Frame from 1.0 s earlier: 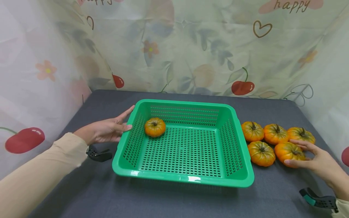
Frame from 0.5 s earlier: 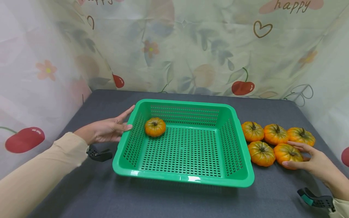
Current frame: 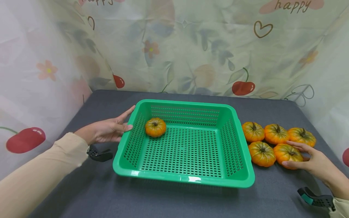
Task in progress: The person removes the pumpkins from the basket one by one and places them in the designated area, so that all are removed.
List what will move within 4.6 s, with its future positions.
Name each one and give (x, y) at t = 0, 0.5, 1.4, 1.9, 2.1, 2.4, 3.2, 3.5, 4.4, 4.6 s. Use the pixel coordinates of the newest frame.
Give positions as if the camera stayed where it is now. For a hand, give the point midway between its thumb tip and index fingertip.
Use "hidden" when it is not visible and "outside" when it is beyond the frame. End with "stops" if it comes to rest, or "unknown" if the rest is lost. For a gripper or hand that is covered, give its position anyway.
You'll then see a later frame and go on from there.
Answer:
right hand: (281, 148) (281, 147) (280, 147) (281, 147) (283, 145) (286, 138) (274, 112) (266, 104) (204, 101) (193, 105)

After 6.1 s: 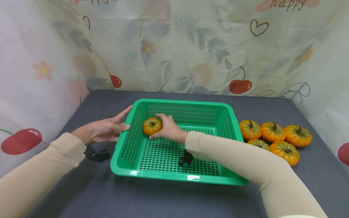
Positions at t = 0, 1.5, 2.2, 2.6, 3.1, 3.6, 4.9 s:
small orange pumpkin: (153, 127) (155, 129) (171, 127) (183, 127) (202, 119) (227, 122) (304, 134)
right hand: (153, 125) (155, 128) (168, 127) (179, 126) (197, 119) (219, 120) (294, 125)

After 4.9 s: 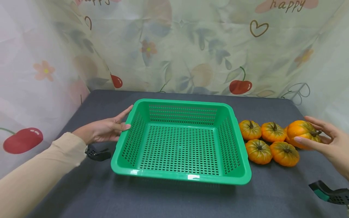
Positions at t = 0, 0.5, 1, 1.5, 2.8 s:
small orange pumpkin: (303, 134) (315, 148) (314, 156) (314, 159) hidden
right hand: (294, 125) (309, 136) (308, 144) (308, 147) unknown

